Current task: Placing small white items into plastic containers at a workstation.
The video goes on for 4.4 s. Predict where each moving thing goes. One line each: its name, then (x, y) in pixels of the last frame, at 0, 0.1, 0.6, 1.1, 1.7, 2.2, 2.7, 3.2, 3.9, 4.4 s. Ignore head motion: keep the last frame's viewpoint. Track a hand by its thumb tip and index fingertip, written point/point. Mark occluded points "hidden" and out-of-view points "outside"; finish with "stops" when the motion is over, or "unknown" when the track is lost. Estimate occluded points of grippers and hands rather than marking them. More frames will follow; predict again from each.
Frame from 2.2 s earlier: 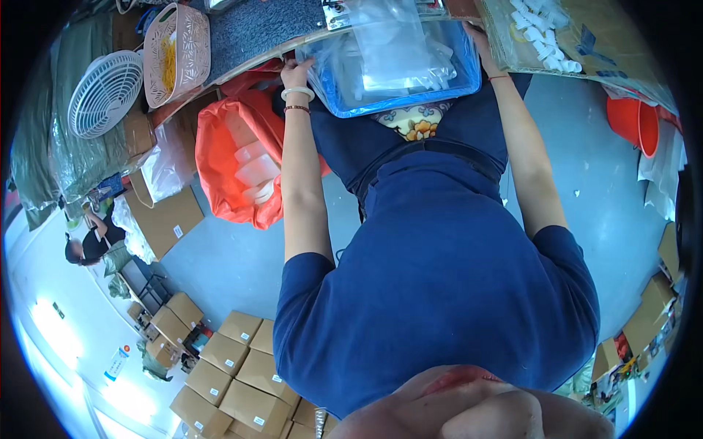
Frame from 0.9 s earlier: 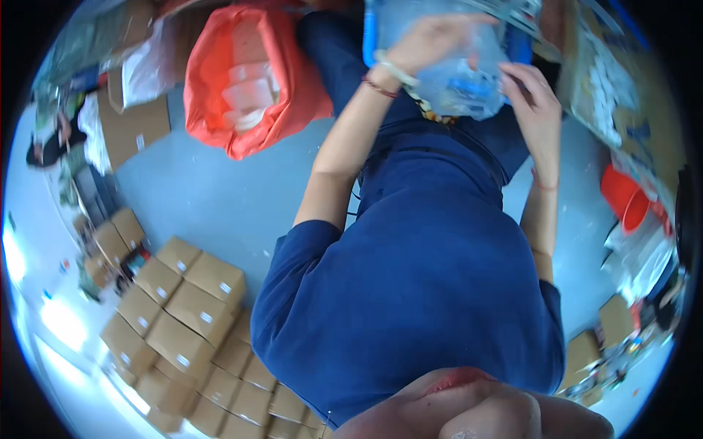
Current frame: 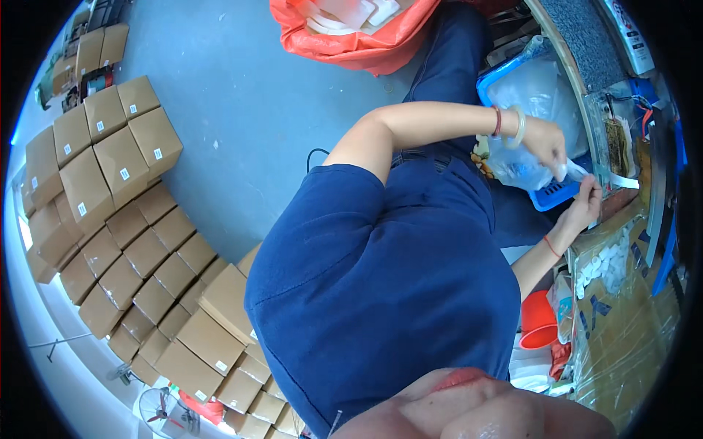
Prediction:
large clear plastic bag of packets: (529, 126) (530, 133) (537, 115) (537, 119) (532, 124) (547, 131) (550, 137) (545, 142) (538, 126) (523, 111)
left hand: (553, 176)/(556, 175) (566, 164)/(566, 168) (549, 145)/(550, 141) (551, 150)/(569, 151) (536, 143)/(550, 151) (561, 154)/(557, 152) (532, 137)/(541, 142) (535, 126)/(541, 125) (548, 121)/(551, 124) (512, 144)/(513, 137)
right hand: (588, 178)/(585, 176) (580, 181)/(579, 179) (579, 149)/(580, 140) (587, 152)/(582, 142) (568, 139)/(561, 127) (568, 155)/(570, 151) (570, 158)/(575, 149) (560, 151)/(559, 143) (558, 121)/(548, 118) (540, 111)/(548, 116)

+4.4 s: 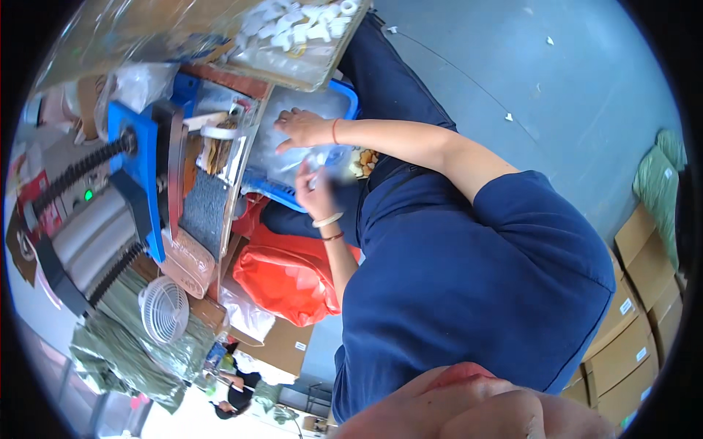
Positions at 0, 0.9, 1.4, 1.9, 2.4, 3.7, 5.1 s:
large clear plastic bag of packets: (305, 143) (389, 185) (497, 67) (406, 67) stops
large empty clear plastic bag: hidden (287, 136) (317, 107) (327, 108) (297, 130) (293, 171) (316, 144)
left hand: (323, 168)/(316, 175) (300, 164)/(299, 160) (332, 129)/(328, 128) (328, 131)/(329, 128) (272, 143)/(271, 136) (260, 224)/(250, 221) (281, 237)/(278, 228)
right hand: (285, 154)/(286, 135) (473, 130)/(475, 91) outside/(542, 5) (437, 53)/(437, 45) (296, 114)/(295, 108) (367, 79)/(345, 71) (405, 33)/(397, 37)

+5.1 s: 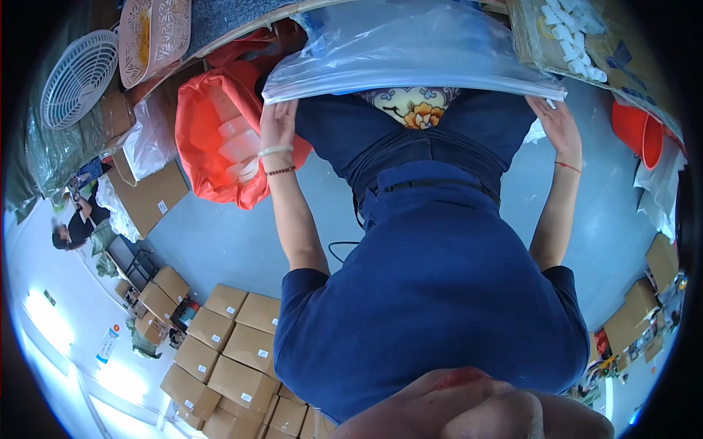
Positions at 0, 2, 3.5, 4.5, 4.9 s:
large empty clear plastic bag: (412, 60) (395, 37) stops
stack of small plastic pouches: (239, 147) (239, 147) (244, 139) (346, 124) (334, 137)
thin yellow rubber band: hidden hidden hidden (351, 123) (337, 136)
left hand: (271, 96)/(275, 85) (310, 3)/outside (248, 110)/(246, 104) (344, 145)/(312, 132) (324, 145)/(307, 136)
right hand: (553, 95)/(540, 85) (480, 9)/outside (410, 58)/(411, 54) (364, 112)/(360, 98) (341, 129)/(337, 116)

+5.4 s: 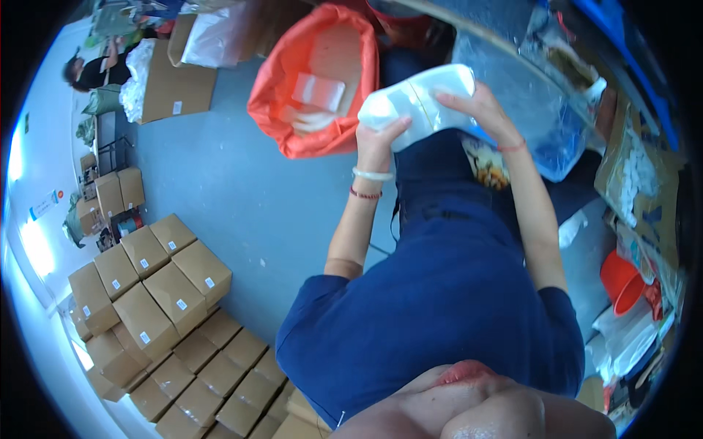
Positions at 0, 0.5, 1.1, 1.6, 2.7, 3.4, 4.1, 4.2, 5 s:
stack of small plastic pouches: (417, 103) (372, 54) (303, 69) (380, 7) outside outside stops
thin yellow rubber band: (421, 103) (392, 61) outside hidden hidden hidden hidden hidden hidden
small clear plastic pouch: hidden hidden hidden hidden hidden (470, 22) (551, 105) (558, 115) (560, 94)
small white plastic fitting: hidden hidden hidden hidden hidden (624, 149) (594, 120) (587, 126) hidden
left hand: (408, 121)/(393, 100) (394, 97)/(362, 81) (307, 105)/(284, 95) (378, 48)/(358, 29) (491, 2)/outside (476, 34)/(483, 23) (541, 113)/(540, 105) (544, 122)/(542, 117) (549, 79)/(547, 86)
right hand: (439, 95)/(441, 77) (401, 71)/(402, 65) outside outside (620, 155)/(627, 146) (623, 152)/(629, 145) (595, 135)/(600, 120) (591, 136)/(593, 121) (614, 152)/(618, 143)

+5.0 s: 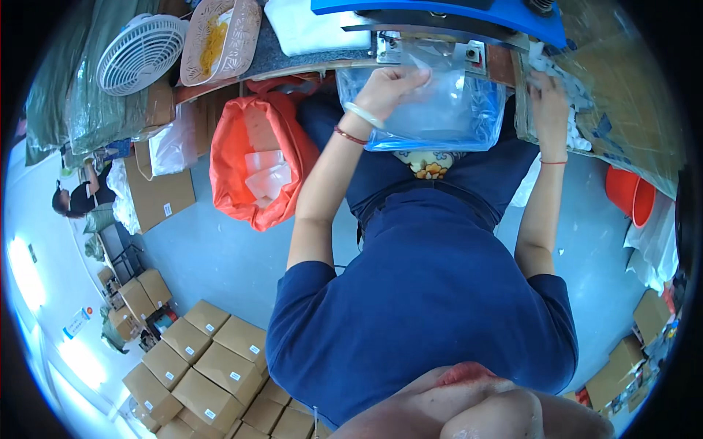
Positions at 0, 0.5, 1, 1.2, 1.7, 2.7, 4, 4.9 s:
small clear plastic pouch: hidden (334, 64) (330, 59) (313, 75) (326, 64) hidden hidden hidden
small white plastic fitting: (535, 79) (494, 85) (478, 108) (438, 97) hidden hidden hidden hidden
left hand: (416, 66)/(422, 72) (345, 68)/(344, 62) (343, 55)/(343, 47) (342, 56)/(340, 47) (350, 57)/(345, 45) (347, 56)/(343, 44) (351, 55)/(347, 43) (345, 58)/(343, 48)
right hand: (535, 87)/(535, 74) (504, 95)/(506, 80) (466, 106)/(468, 101) (431, 102)/(439, 101) (421, 117)/(422, 119) (409, 87)/(406, 82) (402, 136)/(399, 128) (417, 108)/(417, 101)

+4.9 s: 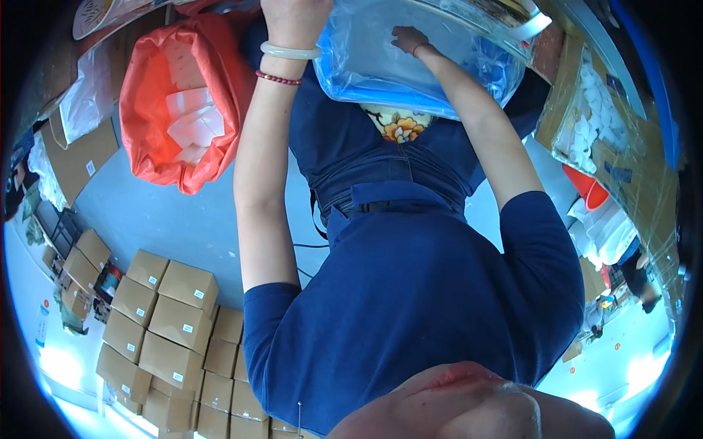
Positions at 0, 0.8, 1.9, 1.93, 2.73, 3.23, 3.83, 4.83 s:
small clear plastic pouch: hidden outside (464, 98) (464, 96) (480, 50) (481, 37) hidden hidden
small white plastic fitting: hidden (438, 65) (505, 116) (504, 116) (486, 70) hidden hidden hidden
small clear plastic pouch: hidden hidden hidden hidden hidden outside (426, 47) (460, 23)
small white plastic fitting: hidden (447, 81) hidden hidden (558, 116) (553, 100) (527, 100) hidden
left hand: outside outside (450, 106)/(447, 94) (449, 108)/(446, 96) (475, 12)/(484, 15) outside (450, 81)/(448, 65) outside
right hand: (391, 42)/(391, 34) (444, 65)/(430, 53) (517, 126)/(518, 100) (517, 126)/(516, 98) (568, 123)/(559, 95) (552, 109)/(557, 84) (531, 120)/(541, 95) (573, 80)/(580, 66)

